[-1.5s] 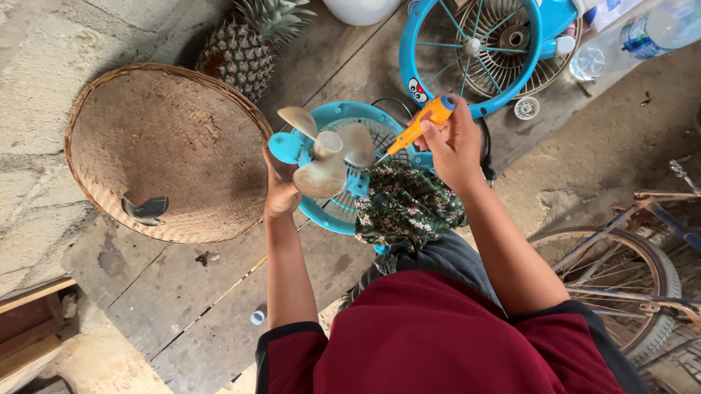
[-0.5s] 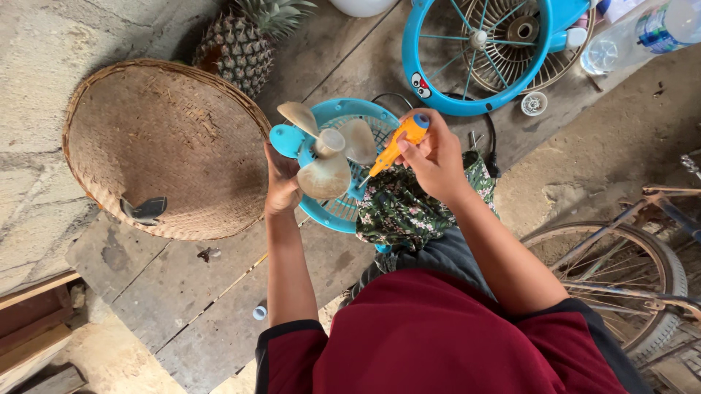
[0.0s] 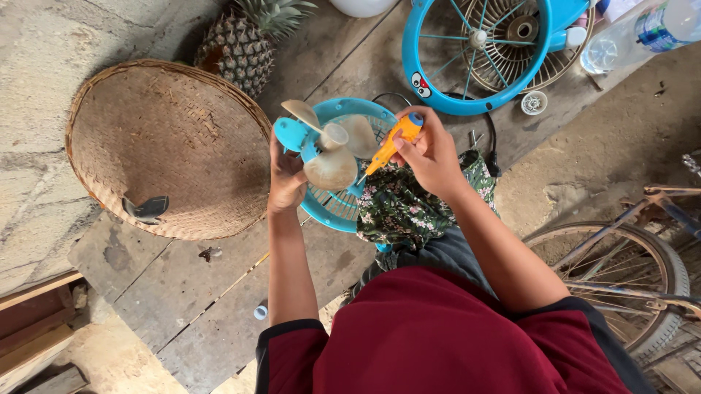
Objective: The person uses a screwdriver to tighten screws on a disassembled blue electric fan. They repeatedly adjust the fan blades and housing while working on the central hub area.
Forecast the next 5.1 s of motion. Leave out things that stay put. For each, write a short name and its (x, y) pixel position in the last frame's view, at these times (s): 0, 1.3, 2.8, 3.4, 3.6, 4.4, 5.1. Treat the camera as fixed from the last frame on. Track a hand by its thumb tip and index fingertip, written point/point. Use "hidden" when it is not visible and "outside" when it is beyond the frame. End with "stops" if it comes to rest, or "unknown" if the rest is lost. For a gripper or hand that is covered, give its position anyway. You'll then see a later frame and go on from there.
orange-handled screwdriver: (391, 146) (402, 138) (391, 135) (395, 136) (395, 136) (391, 132) (415, 117)
right hand: (396, 139)/(400, 118) (400, 127)/(411, 105) (399, 138)/(394, 114) (391, 138)/(390, 118) (389, 141)/(390, 116) (383, 144)/(381, 122) (398, 139)/(403, 118)

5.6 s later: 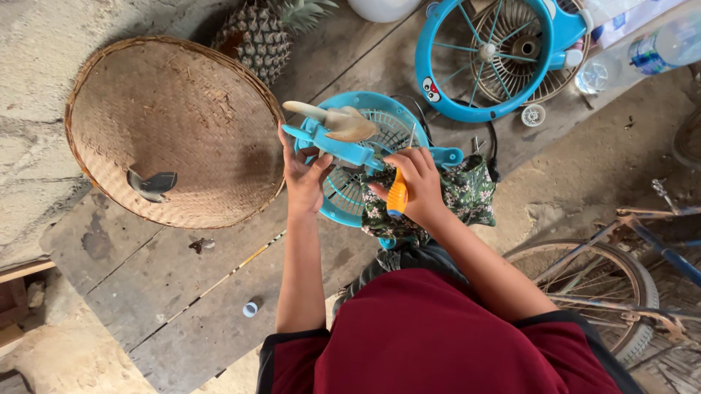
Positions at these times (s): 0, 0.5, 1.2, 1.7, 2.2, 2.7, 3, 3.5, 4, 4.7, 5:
orange-handled screwdriver: (400, 184) (398, 185) (400, 187) (486, 143) (438, 109) (439, 126) stops
fan motor assembly with beige blades and blue bracket: (333, 136) (335, 139) (331, 140) (344, 145) (340, 148) (333, 152) (334, 148) (333, 151) (334, 147) (339, 143) (342, 142)
dark floral cloth: (444, 197) (444, 197) (444, 197) (444, 197) (444, 197) (444, 197) (444, 197) (444, 197) (444, 197) (443, 267) (435, 267)
left hand: (330, 159)/(283, 124) (334, 161)/(286, 129) (329, 161)/(282, 132) (339, 169)/(290, 121) (333, 174)/(293, 126) (328, 179)/(289, 133) (330, 176)/(288, 136) (325, 181)/(293, 132) (325, 172)/(291, 129) (344, 159)/(283, 138) (350, 161)/(289, 136)
right hand: (371, 183)/(388, 160) (374, 180)/(390, 164) (374, 183)/(392, 162) (464, 131)/(482, 121) (447, 126)/(450, 113) (438, 119)/(446, 106) (404, 171)/(418, 145) (398, 163)/(403, 160) (419, 167)/(421, 170) (396, 194)/(378, 180) (398, 186)/(380, 172)

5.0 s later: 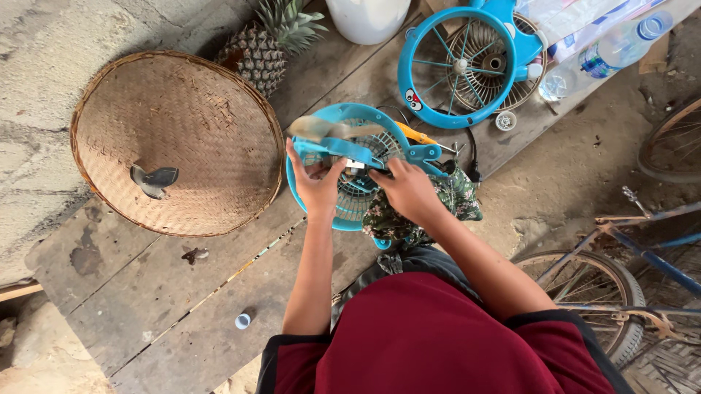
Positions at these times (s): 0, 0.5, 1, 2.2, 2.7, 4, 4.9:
dark floral cloth: (422, 208) (411, 209) (417, 204) (421, 205) (428, 206) (443, 202) (456, 195)
left hand: (343, 163)/(287, 142) (338, 162)/(287, 146) (338, 165)/(290, 148) (331, 160)/(301, 152) (332, 163)/(303, 154) (338, 165)/(316, 155) (330, 163)/(316, 153)
right hand: (387, 186)/(370, 173) (390, 177)/(385, 154) (381, 164)/(389, 154) (394, 177)/(385, 163) (382, 182)/(377, 151) (368, 198)/(372, 157) (380, 194)/(371, 166)

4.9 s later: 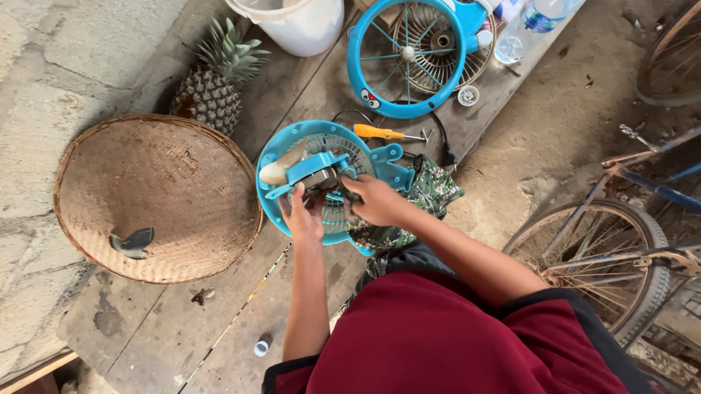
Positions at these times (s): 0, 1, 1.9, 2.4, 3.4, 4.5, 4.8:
fan motor assembly with beige blades and blue bracket: (310, 170) (321, 172) (311, 173) (311, 158) (326, 169) (341, 167) (346, 162)
dark floral cloth: (407, 205) (407, 207) (407, 205) (379, 242) (357, 251) (318, 256) (318, 256)
left hand: (300, 186)/(287, 178) (327, 190)/(282, 174) (315, 188)/(271, 171) (316, 172)/(275, 155) (328, 187)/(293, 163) (343, 192)/(301, 161) (347, 193)/(306, 161)
right hand: (357, 204)/(342, 178) (373, 177)/(376, 163) (414, 204)/(399, 146) (375, 246)/(347, 198) (297, 298)/(290, 293) (360, 162)/(353, 152) (367, 147)/(358, 139)

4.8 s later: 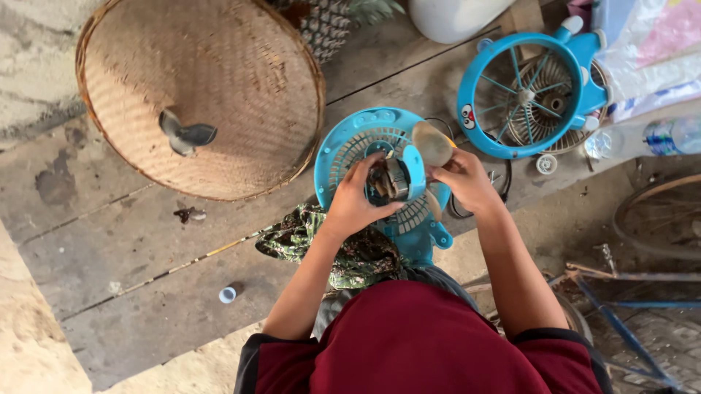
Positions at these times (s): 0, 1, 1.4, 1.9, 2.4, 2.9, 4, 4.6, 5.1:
fan motor assembly with beige blades and blue bracket: (409, 173) (412, 169) (410, 169) (389, 174) (394, 180) (396, 179) (395, 186) (393, 185) (387, 189)
left hand: (399, 206)/(380, 152) (400, 199)/(386, 164) (403, 201)/(391, 167) (390, 202)/(366, 162) (390, 207)/(371, 168) (398, 207)/(372, 171) (395, 212)/(370, 182) (394, 212)/(372, 185) (383, 215)/(363, 181)
right hand: (431, 170)/(425, 156) (412, 183)/(420, 157) (410, 189)/(420, 163) (435, 168)/(441, 147) (411, 182)/(413, 160) (420, 189)/(418, 163) (414, 195)/(415, 166) (416, 197)/(414, 172) (406, 189)/(407, 160)

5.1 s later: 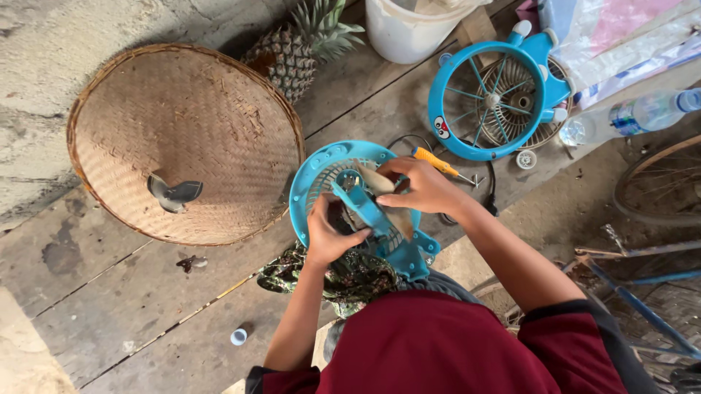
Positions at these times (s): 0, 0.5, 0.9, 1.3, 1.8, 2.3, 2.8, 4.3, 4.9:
fan motor assembly with beige blades and blue bracket: (367, 205) (334, 200) (338, 200) (350, 201) (359, 198) stops
left hand: (369, 229)/(345, 201) (306, 222)/(319, 194) (329, 218)/(322, 190) (351, 225)/(328, 193) (364, 228)/(339, 188) (363, 222)/(337, 182) (368, 223)/(338, 180) (356, 206)/(336, 187) (368, 215)/(336, 186)
right hand: (383, 201)/(379, 174) (378, 204)/(374, 175) (389, 193)/(385, 166) (374, 200)/(374, 163) (375, 192)/(379, 180) (378, 190)/(382, 184) (381, 185)/(383, 178) (369, 197)/(371, 162) (379, 195)/(382, 174)

